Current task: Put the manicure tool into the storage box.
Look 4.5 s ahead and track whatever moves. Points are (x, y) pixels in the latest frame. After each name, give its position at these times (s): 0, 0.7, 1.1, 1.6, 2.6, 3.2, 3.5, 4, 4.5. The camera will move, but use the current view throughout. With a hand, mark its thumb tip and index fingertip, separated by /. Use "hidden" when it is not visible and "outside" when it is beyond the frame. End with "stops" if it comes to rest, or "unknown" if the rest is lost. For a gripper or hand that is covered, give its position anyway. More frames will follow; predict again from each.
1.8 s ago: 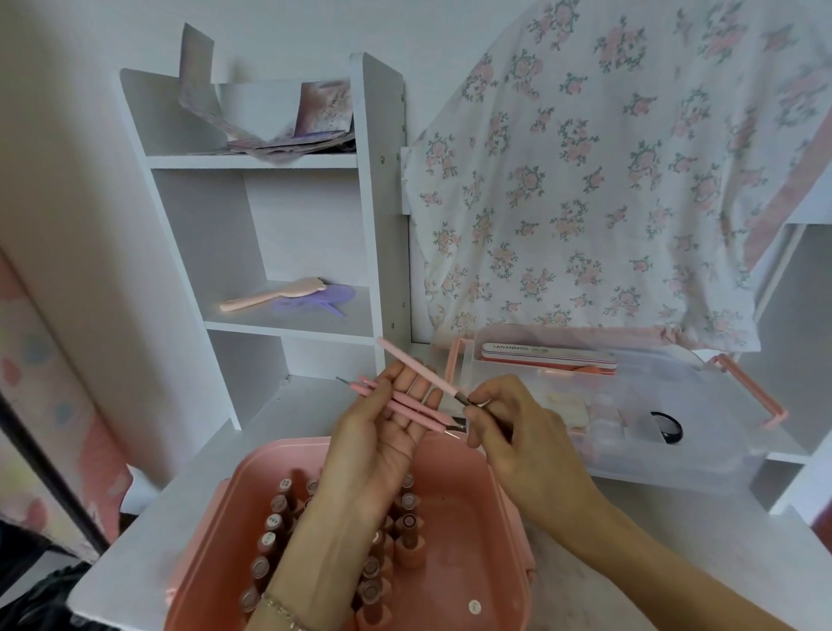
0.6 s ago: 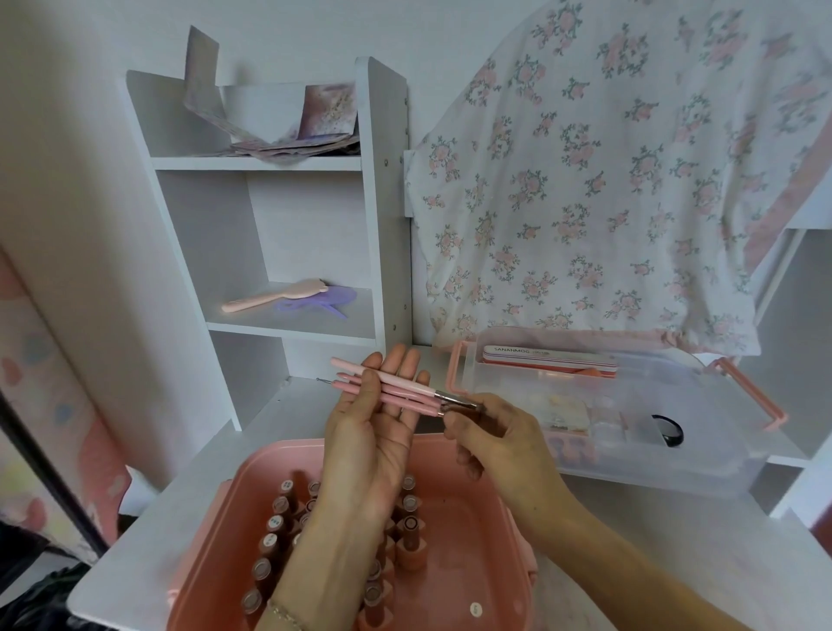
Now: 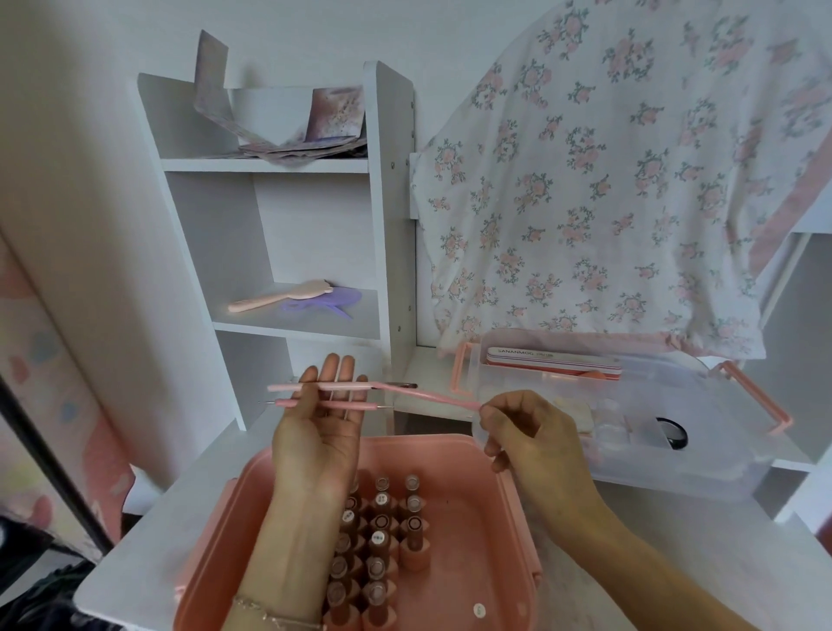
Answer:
pale pink nail brush: (339, 386) (380, 398) (441, 347) (547, 341) hidden hidden hidden hidden hidden
pink cuticle pusher stick: (429, 396) (383, 412) (436, 360) (466, 329) (507, 304) (565, 327) (579, 361) (582, 372) hidden
pink metal-tipped dotting tool: (330, 405) (363, 417) (426, 363) (459, 327) (494, 305) (484, 315) (506, 306) (514, 301) (539, 290)
left hand: (316, 379)/(323, 363) (356, 383)/(368, 370) (427, 330)/(444, 319) (465, 302)/(479, 297) (493, 279)/(517, 281) (494, 291)/(517, 298) (519, 307)/(525, 315) (510, 306)/(531, 311) (539, 286)/(554, 284)
right hand: (478, 407)/(477, 415) (423, 429)/(435, 414) (497, 376)/(497, 383) (599, 342)/(597, 349) (528, 325)/(527, 333) (611, 317)/(587, 321) (592, 355)/(585, 358) (577, 373)/(592, 380) (567, 310)/(559, 314)

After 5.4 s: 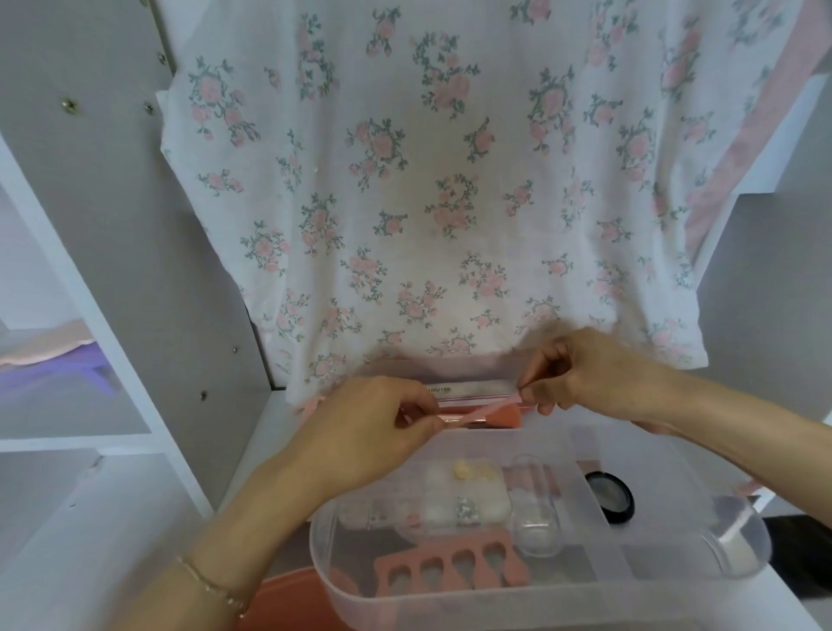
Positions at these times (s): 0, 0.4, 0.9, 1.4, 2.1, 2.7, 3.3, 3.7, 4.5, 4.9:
pink metal-tipped dotting tool: (478, 412) (459, 418) hidden hidden hidden hidden hidden hidden hidden hidden
pink toe separator: (450, 563) (450, 563) (450, 563) (450, 563) (450, 563) (450, 563) (450, 563) (450, 563) (450, 563) (433, 569)
small round black jar: (608, 497) (608, 497) (608, 497) (608, 497) (608, 497) (608, 497) (608, 495) (644, 578) stops
small clear plastic cylinder: (534, 507) (534, 507) (534, 507) (534, 507) (560, 509) (649, 453) hidden hidden (704, 536) hidden
left hand: (447, 414)/(452, 414) (430, 394)/(436, 396) (410, 400)/(414, 366) (397, 417)/(395, 390) (393, 415)/(387, 389) (488, 493)/(489, 457) (546, 600)/(527, 593) (555, 613)/(561, 564) (476, 536)/(468, 542) (376, 468)/(373, 421)
right hand: (522, 400)/(522, 403) (484, 415)/(490, 429) (510, 418)/(488, 419) (514, 538)/(482, 478) (530, 525)/(500, 497) (620, 470)/(609, 454) (626, 469)/(561, 457) (658, 508)/(615, 558) (596, 458)/(575, 464) (437, 538)/(416, 519)

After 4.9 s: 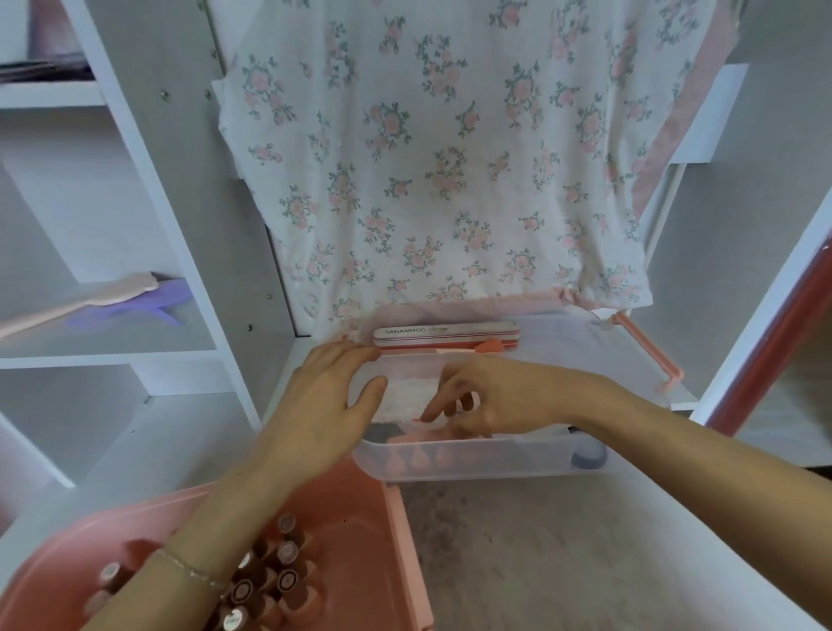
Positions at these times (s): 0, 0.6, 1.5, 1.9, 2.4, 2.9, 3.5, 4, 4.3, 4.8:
pink toe separator: (429, 445) (452, 372) (449, 399) (443, 396) (442, 389) (451, 395) (477, 389) stops
left hand: (386, 371)/(382, 345) (396, 366)/(404, 349) (448, 462)/(444, 424) (451, 468)/(451, 421) (451, 450)/(449, 416) (436, 452)/(441, 430) (452, 373)/(460, 380) (443, 382)/(425, 405) (452, 383)/(458, 374) (402, 357)/(406, 340)
right hand: (432, 423)/(417, 416) (463, 353)/(461, 353) (454, 375)/(431, 377) (479, 399)/(436, 398) (489, 389)/(445, 379) (484, 392)/(450, 385) (506, 364)/(472, 340) (509, 355)/(474, 341) (512, 357)/(475, 343) (520, 343)/(489, 331)

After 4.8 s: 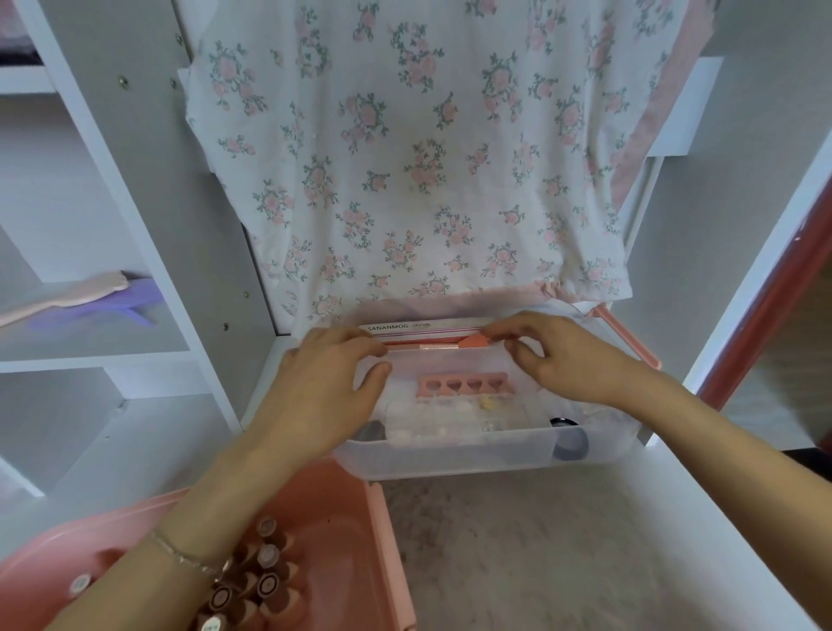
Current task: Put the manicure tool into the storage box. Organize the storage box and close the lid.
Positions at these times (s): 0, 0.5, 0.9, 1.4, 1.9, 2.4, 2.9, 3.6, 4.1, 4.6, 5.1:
clear divided tray with pink latches: (462, 385) (468, 390) (462, 397) (345, 514) outside outside outside outside stops
left hand: (385, 355)/(389, 338) (341, 380)/(330, 379) (320, 384)/(324, 395) (83, 527)/(92, 514) outside outside outside outside outside outside outside
right hand: (505, 339)/(474, 328) (638, 362)/(640, 352) (627, 359)/(605, 375) (562, 433)/(541, 475) (448, 550)/(427, 575) (403, 565)/(372, 606) (400, 558)/(373, 601) (442, 592)/(419, 543) outside/(387, 608) outside/(396, 613) outside/(381, 565)

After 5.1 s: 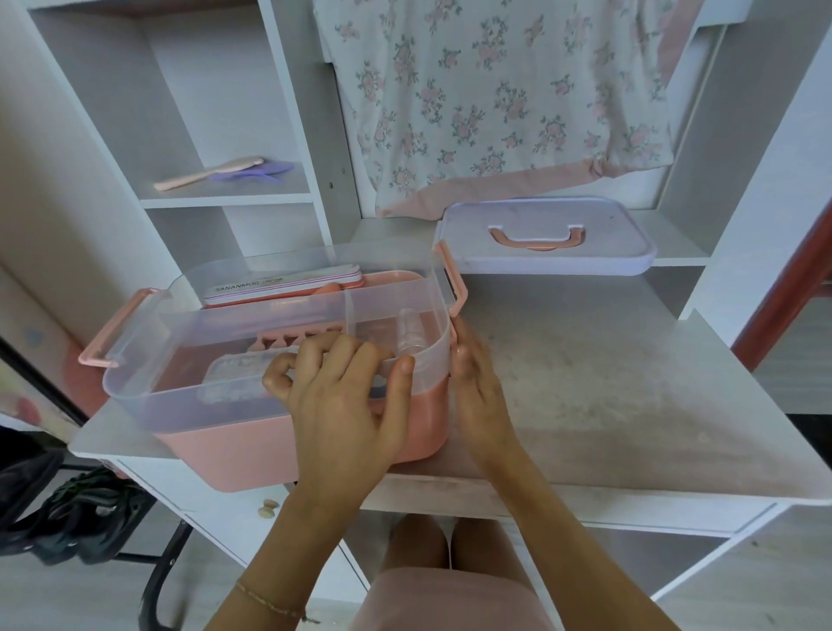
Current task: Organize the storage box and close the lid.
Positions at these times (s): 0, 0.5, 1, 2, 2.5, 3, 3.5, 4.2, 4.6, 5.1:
lavender lid with pink handle: (543, 235) (543, 235) (543, 235) (543, 235) (543, 235) (543, 235) (543, 235) (531, 251) (538, 249) (569, 244)
left hand: (396, 349)/(385, 364) (364, 370)/(362, 338) (175, 379)/(129, 347) (114, 406)/(97, 343) (71, 406)/(57, 351) (98, 353)/(94, 328) (428, 237)/(416, 206) (462, 257)/(451, 249) (465, 262)/(447, 243) (469, 251)/(438, 168)
right hand: (459, 333)/(436, 307) (461, 347)/(458, 327) (178, 333)/(176, 298) (114, 341)/(110, 290) (110, 332)/(86, 294) (226, 307)/(219, 289) (463, 189)/(452, 181) (526, 255)/(515, 231) (539, 208)/(534, 227) (557, 150)/(556, 172)

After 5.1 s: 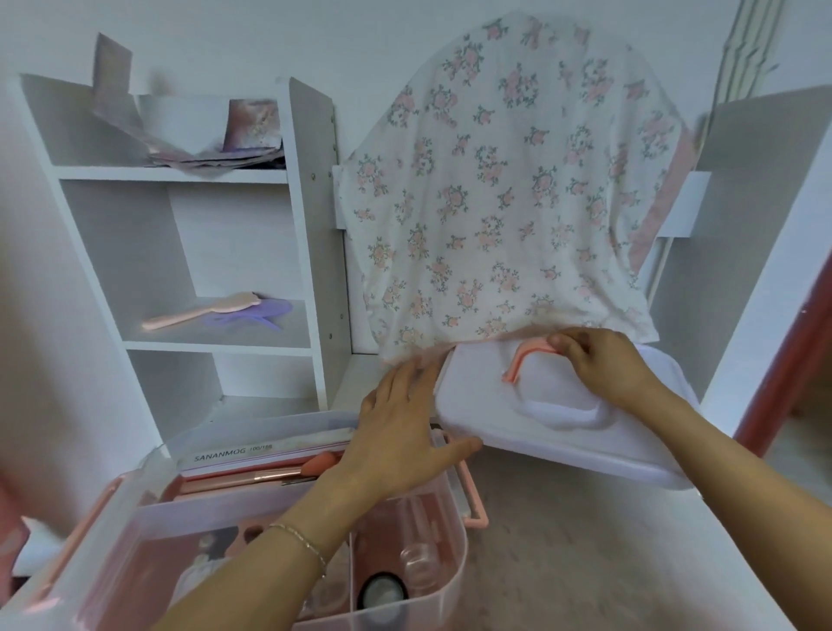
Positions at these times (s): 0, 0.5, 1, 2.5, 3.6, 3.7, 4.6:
lavender lid with pink handle: (562, 406) (555, 392) (345, 469) (287, 504) (273, 508) stops
left hand: (478, 437)/(446, 349) (438, 348)/(430, 321) (161, 443)/(178, 420) (96, 526)/(128, 506) (347, 481)/(334, 426) (368, 491)/(356, 440) (369, 494)/(360, 439)
right hand: (551, 330)/(548, 344) (552, 304)/(571, 348) (345, 360)/(367, 406) (196, 562)/(192, 501) (401, 420)/(402, 389) (452, 424)/(445, 414) (425, 455)/(439, 405)

